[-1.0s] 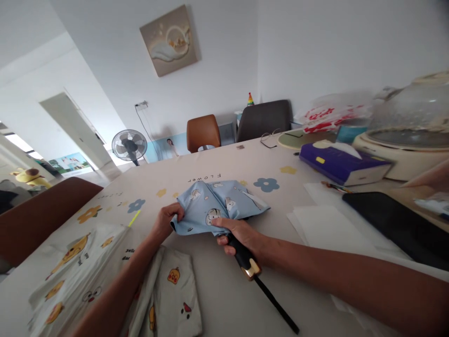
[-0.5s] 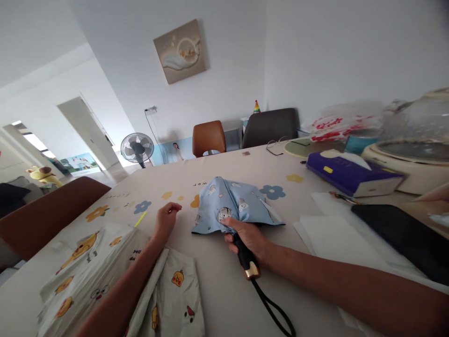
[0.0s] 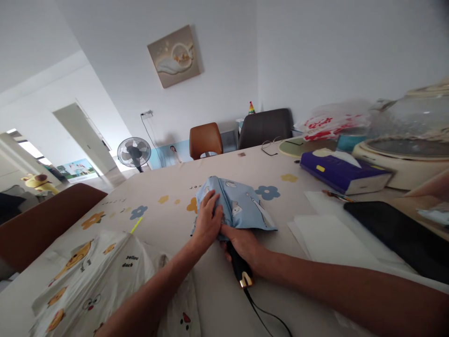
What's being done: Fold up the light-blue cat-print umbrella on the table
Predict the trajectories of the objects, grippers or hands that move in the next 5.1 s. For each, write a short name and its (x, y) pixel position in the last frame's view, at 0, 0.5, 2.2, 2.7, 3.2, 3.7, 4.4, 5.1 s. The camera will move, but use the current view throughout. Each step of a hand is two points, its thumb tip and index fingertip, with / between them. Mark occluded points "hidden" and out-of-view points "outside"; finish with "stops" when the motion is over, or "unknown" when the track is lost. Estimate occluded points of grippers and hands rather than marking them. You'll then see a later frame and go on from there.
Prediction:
light-blue cat-print umbrella: (227, 215) (222, 217) (219, 229) (221, 227) (224, 225) (223, 226) (221, 219) (221, 220)
left hand: (218, 206)/(221, 196) (213, 195)/(209, 191) (199, 200)/(197, 200) (194, 197)/(194, 194) (208, 200)/(210, 196) (218, 197)/(217, 199) (200, 183)/(200, 184) (193, 177)/(193, 181)
right hand: (218, 225)/(222, 236) (212, 244)/(221, 255) (208, 249)/(212, 252) (209, 247)/(212, 252) (208, 244)/(213, 249) (209, 246)/(215, 253) unknown

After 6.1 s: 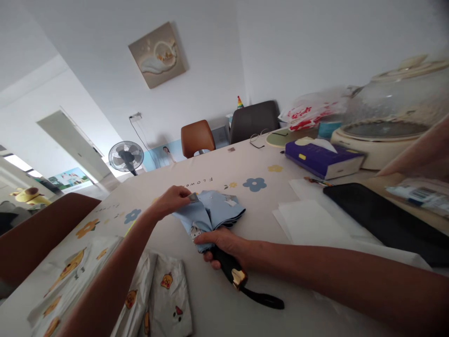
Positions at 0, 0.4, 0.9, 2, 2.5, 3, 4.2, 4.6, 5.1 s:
light-blue cat-print umbrella: (209, 219) (206, 219) (203, 220) (205, 220) (202, 222) (206, 219) (198, 225) (203, 224) (208, 218)
right hand: (197, 241)/(201, 241) (198, 244)/(205, 244) (200, 246)/(203, 245) (198, 224)/(201, 240) (197, 243)/(200, 245) (200, 252)/(202, 249) (194, 246)/(189, 241) (197, 247)/(197, 247) (200, 234)/(198, 239)

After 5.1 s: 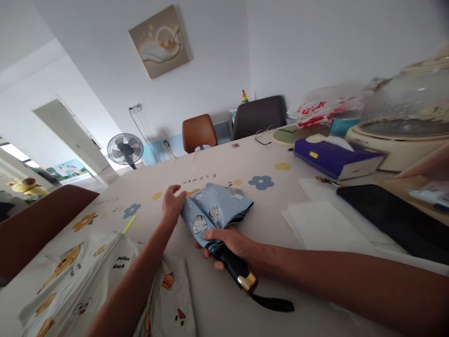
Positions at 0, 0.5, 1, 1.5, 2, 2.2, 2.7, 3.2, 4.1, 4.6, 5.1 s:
light-blue cat-print umbrella: (213, 216) (215, 221) (216, 221) (217, 216) (206, 216) (206, 218) (206, 221) (207, 222) (212, 217) (206, 224) (202, 224)
left hand: (186, 192)/(183, 188) (221, 199)/(232, 197) (225, 198)/(230, 196) (208, 181)/(211, 174) (162, 219)/(165, 216) (168, 238)/(168, 242) (179, 246)/(177, 255) (174, 251)/(174, 260) (203, 216)/(197, 207) (182, 204)/(181, 201) (180, 205)/(182, 203)
right hand: (206, 235)/(203, 239) (204, 237)/(200, 244) (206, 237)/(201, 249) (204, 238)/(200, 247) (202, 237)/(200, 238) (203, 235)/(203, 239) (209, 212)/(204, 234) (211, 241)/(212, 247) (210, 247)/(208, 243) (206, 261)/(207, 263) (201, 259)/(192, 255)

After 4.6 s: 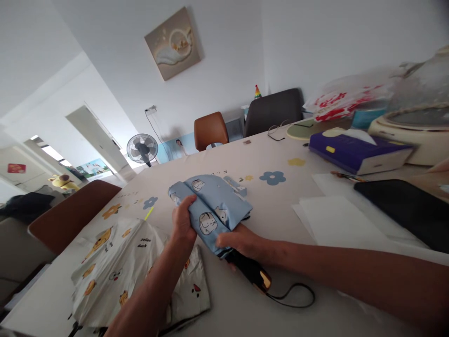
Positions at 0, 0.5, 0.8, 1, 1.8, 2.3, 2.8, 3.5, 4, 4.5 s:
light-blue cat-print umbrella: (217, 213) (214, 213) (213, 213) (214, 213) (213, 216) (217, 217) (226, 210) (226, 214) (227, 213) (227, 209)
left hand: (195, 196)/(194, 193) (194, 197)/(195, 195) (193, 196)/(196, 195) (194, 197)/(196, 197) (196, 200)/(197, 199) (200, 199)/(204, 198) (201, 189)/(200, 187) (229, 190)/(232, 181) (242, 197)/(248, 191) (234, 181)/(236, 178)
right hand: (217, 244)/(218, 246) (212, 241)/(204, 238) (212, 240)/(204, 247) (212, 238)/(205, 235) (211, 236)/(206, 239) (213, 237)/(214, 237) (215, 223)/(217, 231) (214, 223)/(213, 236) stops

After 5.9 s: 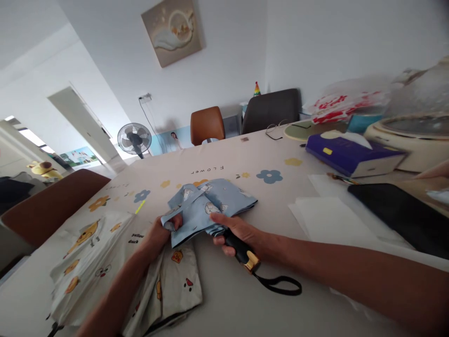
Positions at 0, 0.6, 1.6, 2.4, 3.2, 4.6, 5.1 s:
light-blue cat-print umbrella: (210, 210) (210, 209) (222, 199) (211, 200) (218, 206) (225, 207) (219, 209)
right hand: (212, 210)/(218, 224) (213, 220)/(220, 225) (215, 225)/(218, 226) (208, 228)/(201, 226) (210, 232)/(216, 237) (211, 225)/(216, 234) (210, 227)/(214, 232)

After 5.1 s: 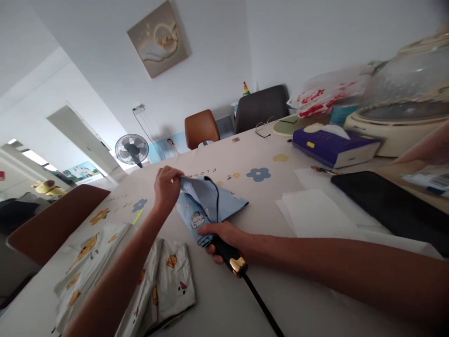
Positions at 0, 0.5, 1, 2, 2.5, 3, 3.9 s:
light-blue cat-print umbrella: (208, 212) (200, 216) (202, 218) (213, 192) (212, 197) (204, 187) (208, 199)
right hand: (199, 230)/(204, 234) (196, 225)/(203, 230) (198, 223)/(205, 234) (210, 210)/(217, 222) (203, 221)/(207, 221) (203, 214)/(215, 224) (202, 210)/(202, 214)

